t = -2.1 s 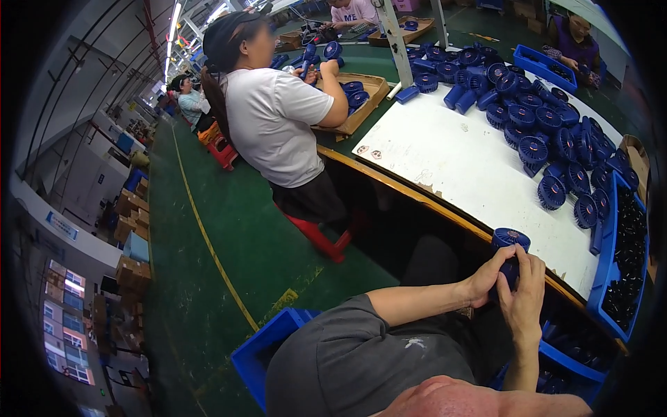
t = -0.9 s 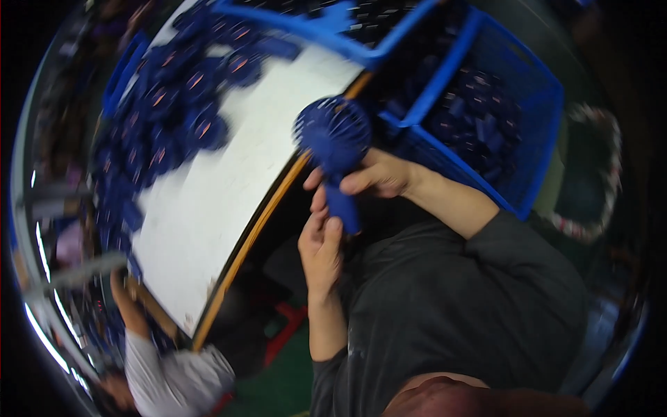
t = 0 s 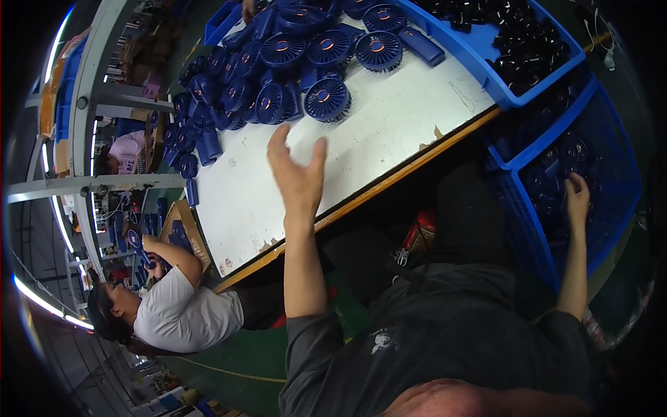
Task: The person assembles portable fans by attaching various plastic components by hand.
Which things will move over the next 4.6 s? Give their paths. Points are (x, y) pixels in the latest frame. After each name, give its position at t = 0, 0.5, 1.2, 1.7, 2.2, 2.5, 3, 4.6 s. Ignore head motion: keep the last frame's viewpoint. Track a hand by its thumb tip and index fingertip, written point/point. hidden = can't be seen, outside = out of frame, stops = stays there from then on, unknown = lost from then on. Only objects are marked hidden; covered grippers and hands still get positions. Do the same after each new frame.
navy handheld fan: (327, 96) (327, 131) (368, 216) (324, 203) (329, 198) (332, 197) (328, 196) (372, 193)
small black plastic cover: hidden hidden hidden hidden hidden (455, 23) outside (377, 206)
left hand: (321, 142)/(285, 126) (349, 149)/(295, 126) (337, 201)/(351, 175) (376, 235)/(368, 213) (382, 219)/(376, 205) (382, 217)/(377, 204) (379, 213)/(374, 197) (359, 198)/(390, 177)
right hand: (568, 180)/(571, 174) (457, 195)/(455, 160) (394, 261)/(391, 235) (460, 18)/(453, 5) (465, 23)/(469, 22) (452, 34)/(449, 21) (440, 6)/(451, 16) (391, 230)/(377, 184)

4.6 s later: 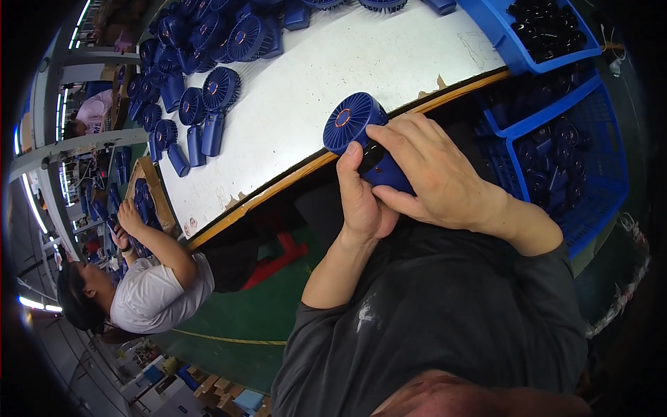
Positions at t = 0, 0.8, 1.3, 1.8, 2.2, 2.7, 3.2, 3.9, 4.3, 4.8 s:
navy handheld fan: (365, 141) (457, 115) (546, 134) (572, 156) hidden hidden hidden hidden hidden hidden
navy handheld fan: (219, 101) (219, 101) (219, 101) (222, 99) (266, 122) (371, 144) (336, 137) (320, 151) (366, 141) (374, 141)
small black plastic cover: (372, 155) (454, 135) hidden hidden hidden hidden hidden hidden hidden hidden
small black plastic cover: hidden hidden hidden hidden hidden hidden hidden (382, 154) (367, 154) (374, 151)
left hand: (349, 145)/(385, 124) (428, 188)/(432, 165) (392, 184)/(386, 155) (228, 121)/(202, 113) (307, 133)/(294, 124) (337, 135)/(394, 123) (383, 183)/(380, 159) (365, 163)/(353, 139) (345, 161)/(411, 143) (344, 162)/(416, 148)
right hand: (386, 186)/(375, 128) (465, 155)/(411, 131) (538, 166)/(504, 129) (585, 169)/(585, 172) (488, 167)/(487, 141) (377, 200)/(391, 176) outside (388, 168)/(383, 144) (388, 161)/(369, 141) (395, 154)/(379, 133)

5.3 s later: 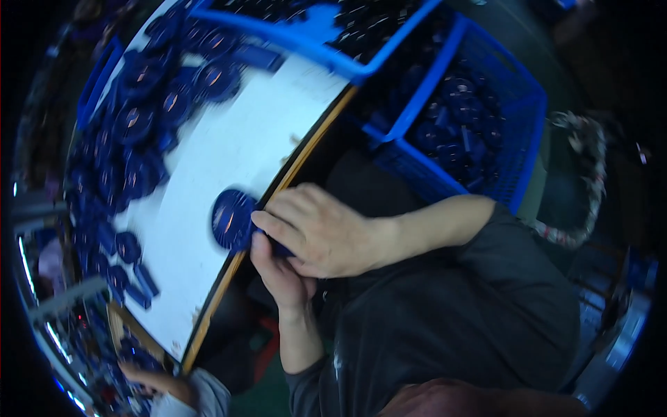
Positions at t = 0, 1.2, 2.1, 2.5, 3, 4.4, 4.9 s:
navy handheld fan: (132, 257) (155, 260) (220, 241) (215, 252) (219, 252) (222, 244) (225, 244)
left hand: (259, 239)/(270, 206) (178, 254)/(176, 253) (287, 256)/(270, 227) (290, 261)/(268, 236) (291, 254)/(274, 234) (288, 241)/(273, 222) (288, 239)/(276, 221)
right hand: (293, 260)/(262, 222) (367, 197)/(357, 178) (332, 32)/(326, 20) (320, 38)/(318, 31) (331, 46)/(324, 40) (334, 45)/(329, 41) (322, 22)/(314, 22)

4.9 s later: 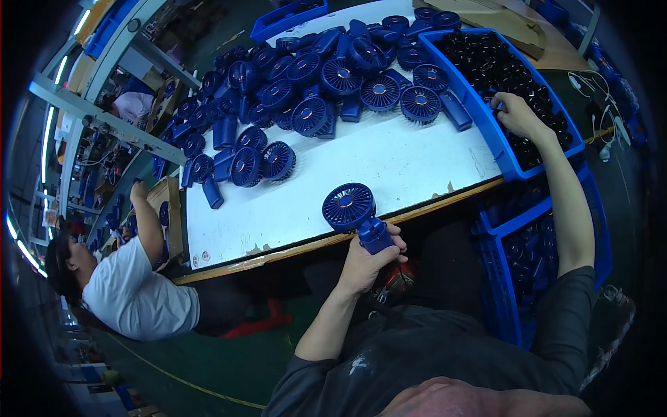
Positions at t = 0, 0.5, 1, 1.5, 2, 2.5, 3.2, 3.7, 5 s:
navy handheld fan: (357, 216) (356, 216) (356, 212) (350, 221) (374, 218) (371, 221) (464, 227) (512, 249) (562, 278)
small black plastic cover: (499, 106) (503, 99) (492, 116) (399, 234) (376, 228) hidden hidden hidden hidden
left hand: (398, 248)/(397, 229) (399, 248)/(397, 229) (404, 239)/(400, 224) (392, 236)/(387, 220) (380, 236)/(408, 235) (399, 240)/(405, 216) (433, 257)/(438, 245) (480, 266)/(481, 265) (412, 263)/(416, 244)
right hand: (502, 115)/(495, 110) (497, 102)/(502, 101) (488, 119)/(481, 104) (407, 241)/(400, 232) (394, 236)/(381, 215) (395, 258)/(394, 219) (457, 253)/(444, 230) (506, 264)/(491, 252) (549, 282)/(549, 283)

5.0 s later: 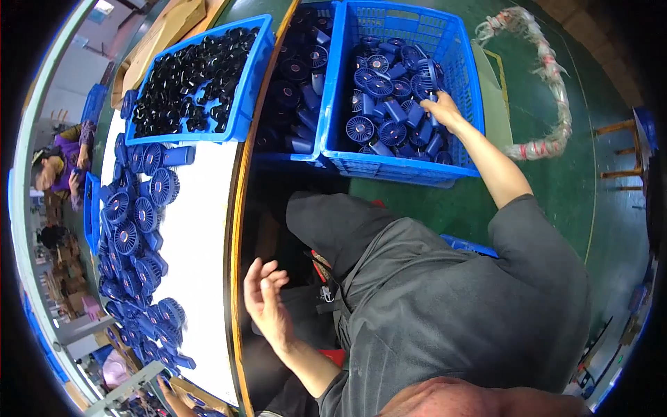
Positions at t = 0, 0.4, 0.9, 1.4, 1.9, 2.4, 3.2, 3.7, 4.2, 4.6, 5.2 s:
navy handheld fan: (428, 87) (405, 80) hidden hidden hidden hidden hidden hidden hidden hidden hidden
navy handheld fan: (169, 333) (169, 333) (168, 328) (161, 331) (184, 360) (211, 360) (297, 319) (311, 316) (314, 314) (310, 309) (309, 310)
left hand: (265, 278)/(259, 260) (220, 329)/(211, 322) (175, 319)/(159, 337) (165, 325)/(153, 338) (173, 381)/(167, 361) (199, 384)/(192, 360) (275, 343)/(276, 310) (286, 338)/(287, 309) (290, 338)/(292, 310) (286, 329)/(288, 303) (285, 331)/(288, 304)
right hand: (422, 104)/(426, 103) (419, 88)/(424, 77) (384, 103)/(381, 96) (288, 233)/(274, 232) (268, 234)/(252, 228) (299, 244)/(283, 237) (324, 297)/(286, 289) (335, 298)/(310, 290) (336, 297)/(313, 288) stops

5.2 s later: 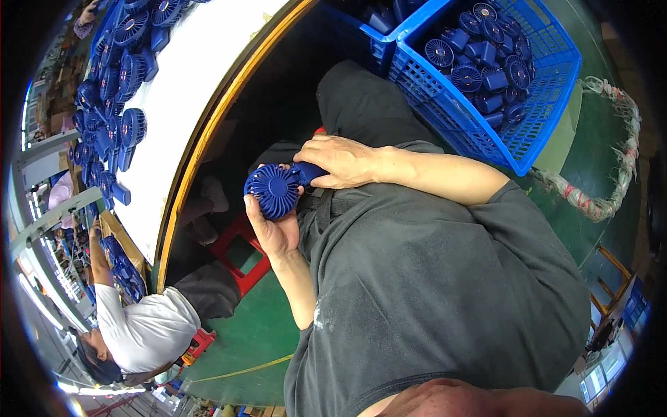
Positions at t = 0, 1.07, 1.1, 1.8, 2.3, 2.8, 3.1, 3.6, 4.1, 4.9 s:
navy handheld fan: (281, 187) (284, 185) (284, 185) (286, 178) (277, 181) (269, 171) (266, 176) (271, 181) (279, 187) (280, 186)
left hand: (243, 197)/(262, 169) (245, 195)/(265, 168) (245, 193)/(266, 167) (246, 184)/(270, 159) (235, 192)/(259, 163) (225, 198)/(246, 159) (230, 202)/(240, 165) (235, 207)/(249, 173) (244, 214)/(256, 181) (246, 212)/(260, 180)
right hand: (317, 184)/(301, 160) (319, 181)/(306, 159) (319, 180)/(307, 159) (322, 176)/(312, 154) (319, 177)/(301, 150) (317, 166)/(296, 144) (314, 172)/(293, 155) (320, 178)/(300, 163) (326, 183)/(304, 168) (325, 181)/(303, 167)

